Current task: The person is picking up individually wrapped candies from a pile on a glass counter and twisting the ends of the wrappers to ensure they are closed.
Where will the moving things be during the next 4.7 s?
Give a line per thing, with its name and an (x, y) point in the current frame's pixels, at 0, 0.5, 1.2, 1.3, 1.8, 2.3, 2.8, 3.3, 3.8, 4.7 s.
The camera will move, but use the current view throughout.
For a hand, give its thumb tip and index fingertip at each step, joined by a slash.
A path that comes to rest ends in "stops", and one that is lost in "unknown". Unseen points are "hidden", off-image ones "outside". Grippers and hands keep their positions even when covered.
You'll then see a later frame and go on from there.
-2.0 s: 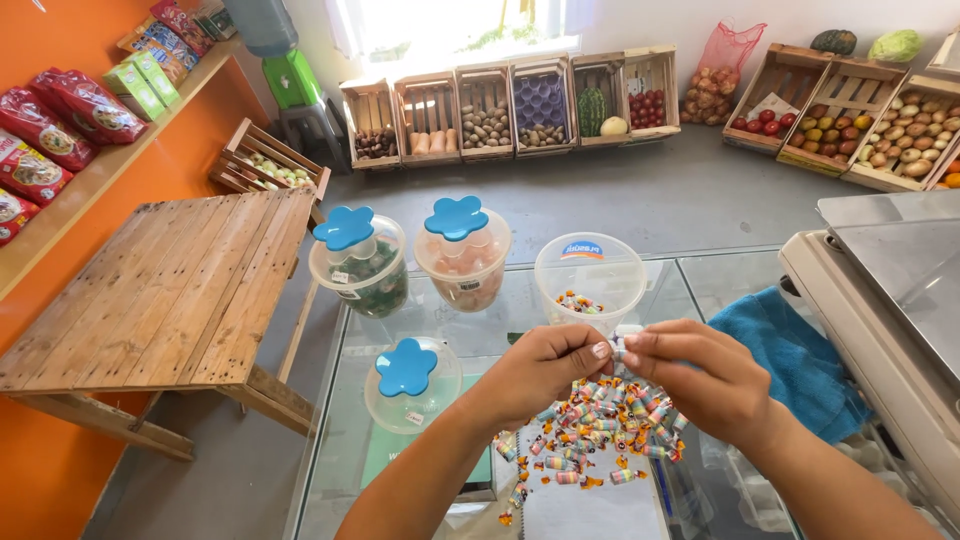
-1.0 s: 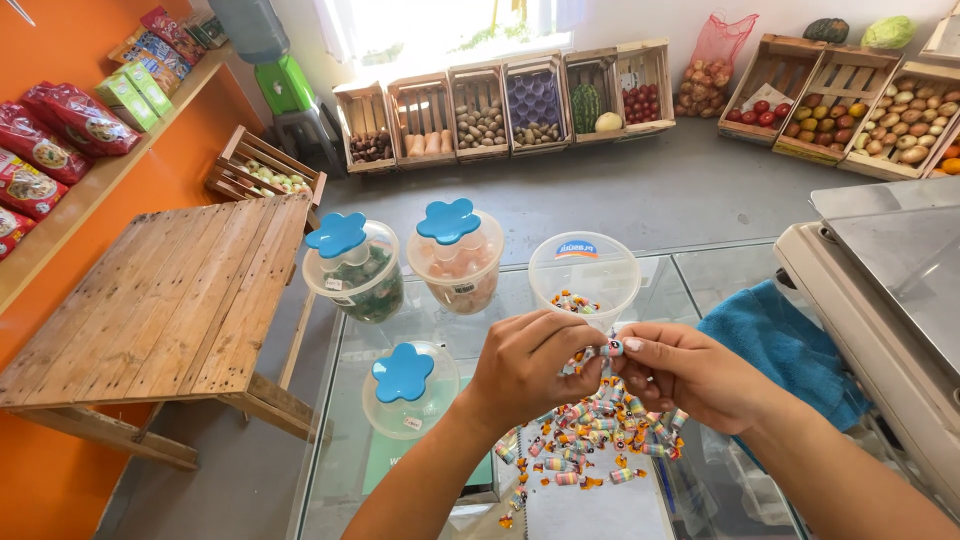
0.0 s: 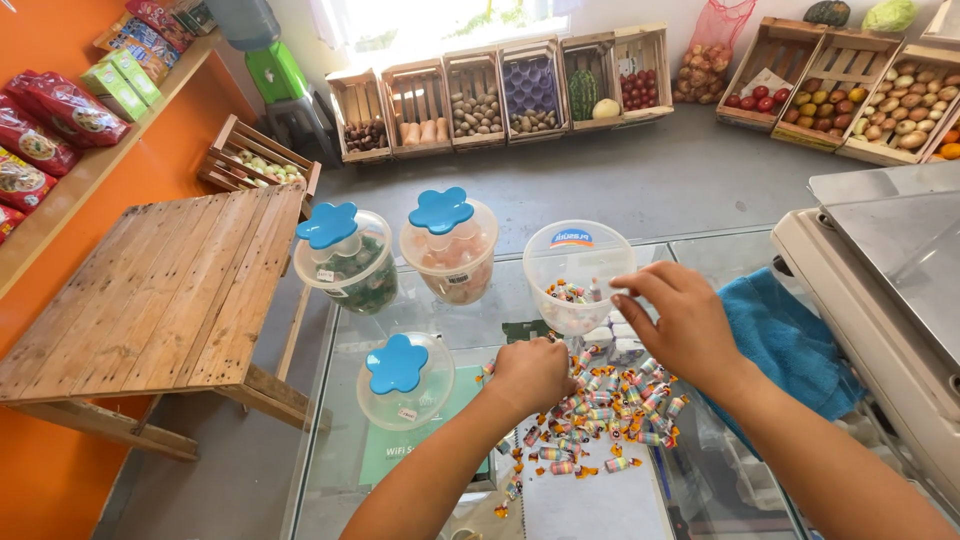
wrapped pastel candy roll: hidden (586, 351) (611, 345) (612, 343) (601, 335) (613, 338) (616, 273) hidden hidden hidden
left hand: (573, 381)/(554, 369) (579, 366)/(584, 326) (584, 367)/(576, 361) (585, 357)/(576, 357) (594, 333)/(591, 350) (598, 326)/(594, 330) (574, 350)/(577, 304) (586, 364)/(570, 356) (580, 345)/(583, 334) (602, 340)/(604, 328)
right hand: (619, 294)/(614, 280) (590, 372)/(586, 340) (607, 359)/(609, 340) (609, 356)/(610, 337) (616, 358)/(609, 349) (626, 341)/(618, 342) (630, 278)/(631, 274) (618, 300)/(607, 291) (603, 349)/(595, 342) (634, 333)/(611, 343)

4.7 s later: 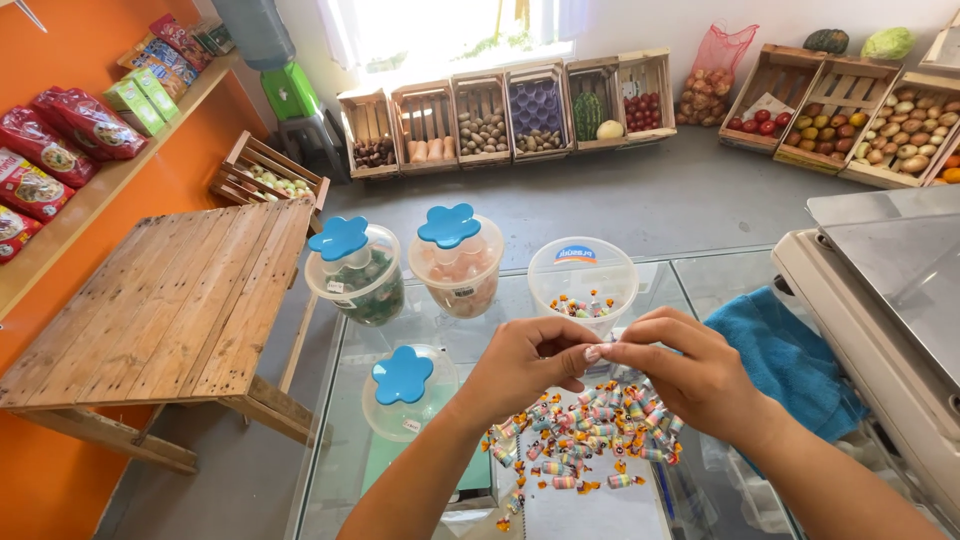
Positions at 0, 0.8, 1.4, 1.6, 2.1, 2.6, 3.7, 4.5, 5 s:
wrapped pastel candy roll: (598, 353) (579, 309) hidden hidden hidden hidden hidden hidden hidden
wrapped pastel candy roll: hidden hidden hidden (591, 355) (612, 347) (599, 330) (620, 338) hidden hidden
left hand: (600, 352)/(602, 341) (571, 307)/(577, 300) (562, 337)/(565, 327) (572, 341)/(571, 339) (593, 347)/(599, 323) (581, 333)/(585, 331) (610, 336)/(613, 326) (581, 385)/(572, 375) (591, 389)/(579, 387)
right hand: (631, 346)/(608, 355) (606, 371)/(592, 364) (581, 388)/(577, 381) (606, 363)/(596, 352) (621, 352)/(613, 336) (617, 341)/(613, 330) (634, 332)/(625, 359) (621, 286)/(624, 280) (624, 329)/(614, 317)

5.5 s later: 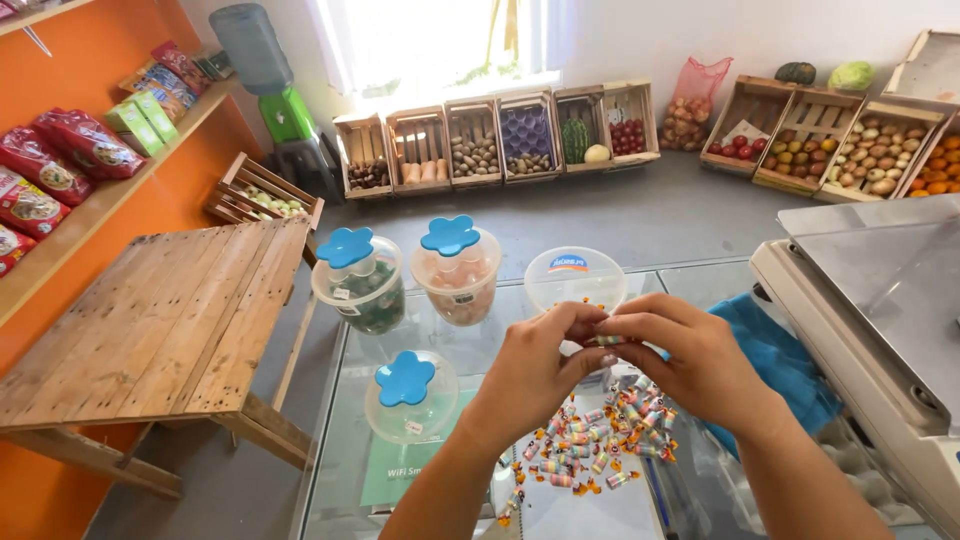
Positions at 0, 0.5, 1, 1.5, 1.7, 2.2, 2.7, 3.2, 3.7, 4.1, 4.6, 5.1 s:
wrapped pastel candy roll: (607, 341) (617, 324) (614, 329) (594, 301) (600, 283) hidden hidden hidden hidden hidden hidden hidden
wrapped pastel candy roll: hidden hidden hidden hidden hidden (577, 375) (605, 365) (617, 360) (621, 372) (615, 362) (593, 280) hidden
left hand: (604, 351)/(600, 323) (604, 328)/(613, 326) (603, 324)/(613, 316) (581, 300)/(570, 312) (555, 343)/(550, 341) (557, 379)/(557, 377) (596, 367)/(605, 346) (596, 365)/(597, 358) (622, 378)/(626, 362) (605, 356)/(615, 349) (572, 332)/(553, 288) (582, 411)/(569, 402)
right hand: (612, 350)/(602, 340) (626, 324)/(621, 331) (628, 324)/(618, 350) (607, 303)/(602, 301) (609, 292)/(614, 288) (600, 328)/(593, 311) (607, 371)/(600, 367) (611, 372)/(613, 358) (623, 343)/(627, 390) (622, 355)/(612, 383) (608, 293)/(609, 290) (601, 309)/(597, 302)

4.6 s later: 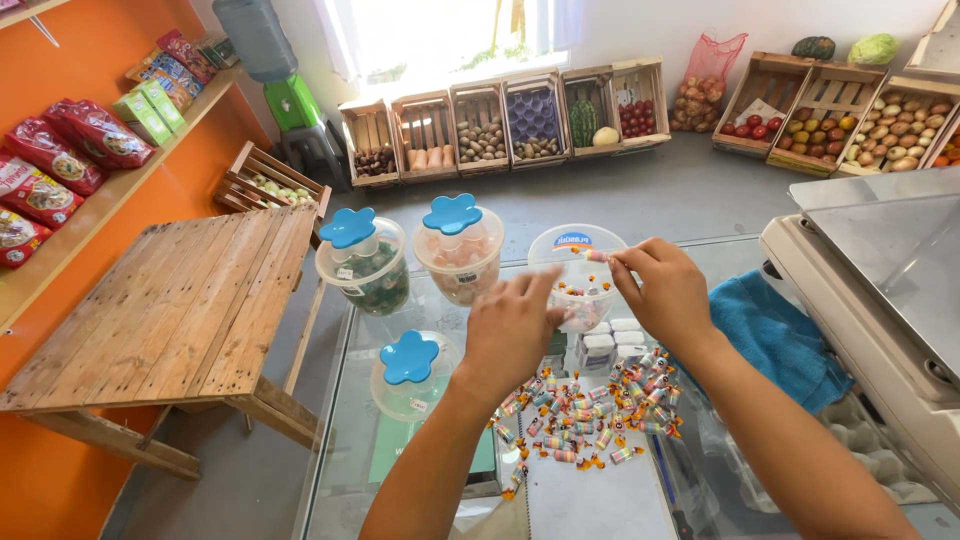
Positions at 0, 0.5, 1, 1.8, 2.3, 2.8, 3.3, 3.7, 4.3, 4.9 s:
wrapped pastel candy roll: hidden hidden (588, 341) (585, 334) (577, 332) (586, 313) (590, 308) (591, 313) (606, 271) hidden
left hand: (571, 307)/(552, 263) (585, 389)/(572, 380) (589, 344)/(581, 333) (589, 339)/(578, 334) (599, 334)/(572, 323) (606, 330)/(558, 271) (587, 313)/(581, 266) (580, 312)/(581, 265) (551, 366)/(548, 348) (559, 375)/(556, 368)
right hand: (609, 268)/(611, 266) (601, 284)/(597, 277) (606, 297)/(599, 359) (596, 333)/(596, 330) (596, 334)/(591, 337) (605, 318)/(587, 322) (604, 334)/(589, 326) (601, 312)/(596, 315) (615, 264)/(614, 259) (610, 296)/(602, 286)

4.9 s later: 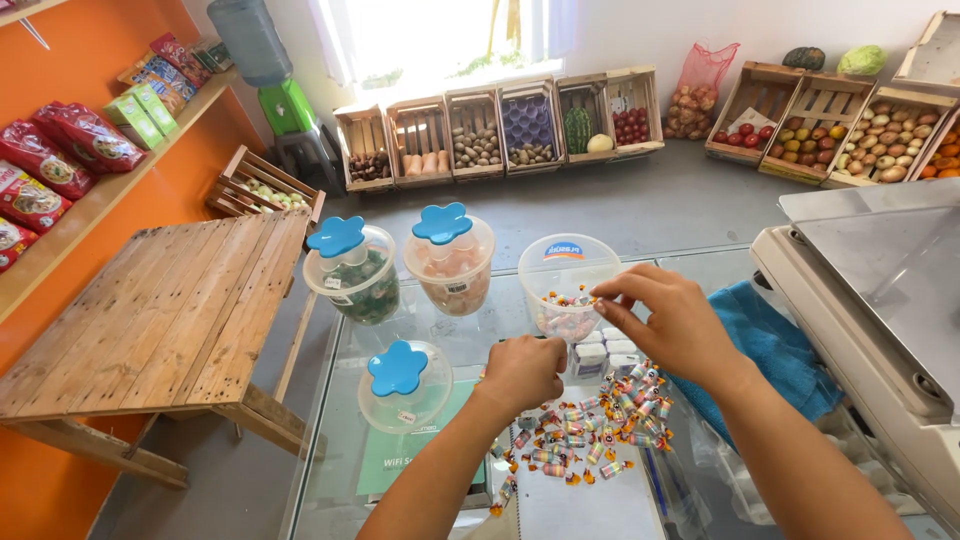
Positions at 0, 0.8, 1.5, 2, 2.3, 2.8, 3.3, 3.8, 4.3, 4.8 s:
wrapped pastel candy roll: hidden (585, 345) (580, 345) (575, 331) (583, 334) (606, 266) hidden hidden hidden hidden
left hand: (551, 381)/(548, 374) (574, 337)/(558, 328) (568, 328)/(557, 347) (566, 314)/(554, 317) (574, 329)/(569, 309) (565, 325)/(560, 287) (564, 376)/(573, 364) (585, 360)/(581, 330) (579, 358)/(567, 352) (595, 365)/(583, 353)
right hand: (601, 303)/(594, 293) (576, 366)/(592, 341) (591, 353)/(581, 347) (605, 343)/(586, 337) (618, 332)/(584, 336) (622, 270)/(619, 265) (606, 308)/(594, 292) (595, 366)/(585, 337) (605, 366)/(605, 346) (612, 341)/(599, 320)

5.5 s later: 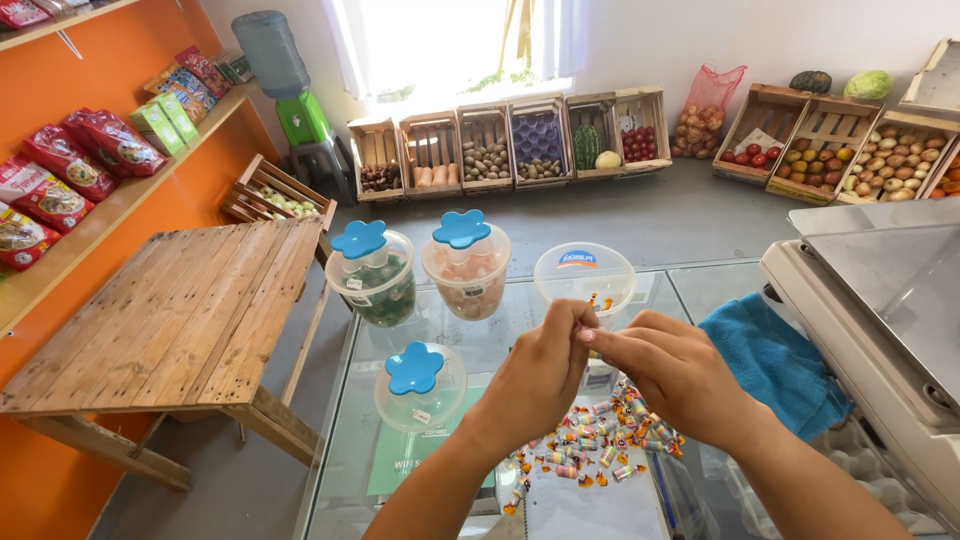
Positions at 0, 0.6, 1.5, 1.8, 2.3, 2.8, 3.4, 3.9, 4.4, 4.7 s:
wrapped pastel candy roll: hidden hidden (620, 355) (627, 369) (618, 353) (616, 345) (617, 274) hidden hidden hidden
wrapped pastel candy roll: hidden hidden hidden hidden hidden hidden hidden hidden (590, 340) (614, 339)
left hand: (588, 333)/(586, 336) (559, 381)/(550, 362) (610, 349)/(611, 350) (605, 351)/(619, 367) (609, 340)/(601, 334) (606, 341)/(602, 332) (585, 359)/(592, 318) (600, 401)/(598, 392) (598, 354)/(588, 318) (602, 361)/(598, 320)
right hand: (613, 351)/(586, 334) (617, 294)/(610, 272) (618, 364)/(622, 326) (639, 359)/(612, 336) (631, 369)/(643, 376) (635, 358)/(637, 347) (635, 272)/(633, 277) (610, 313)/(600, 305) (606, 361)/(591, 343) (623, 346)/(618, 334)

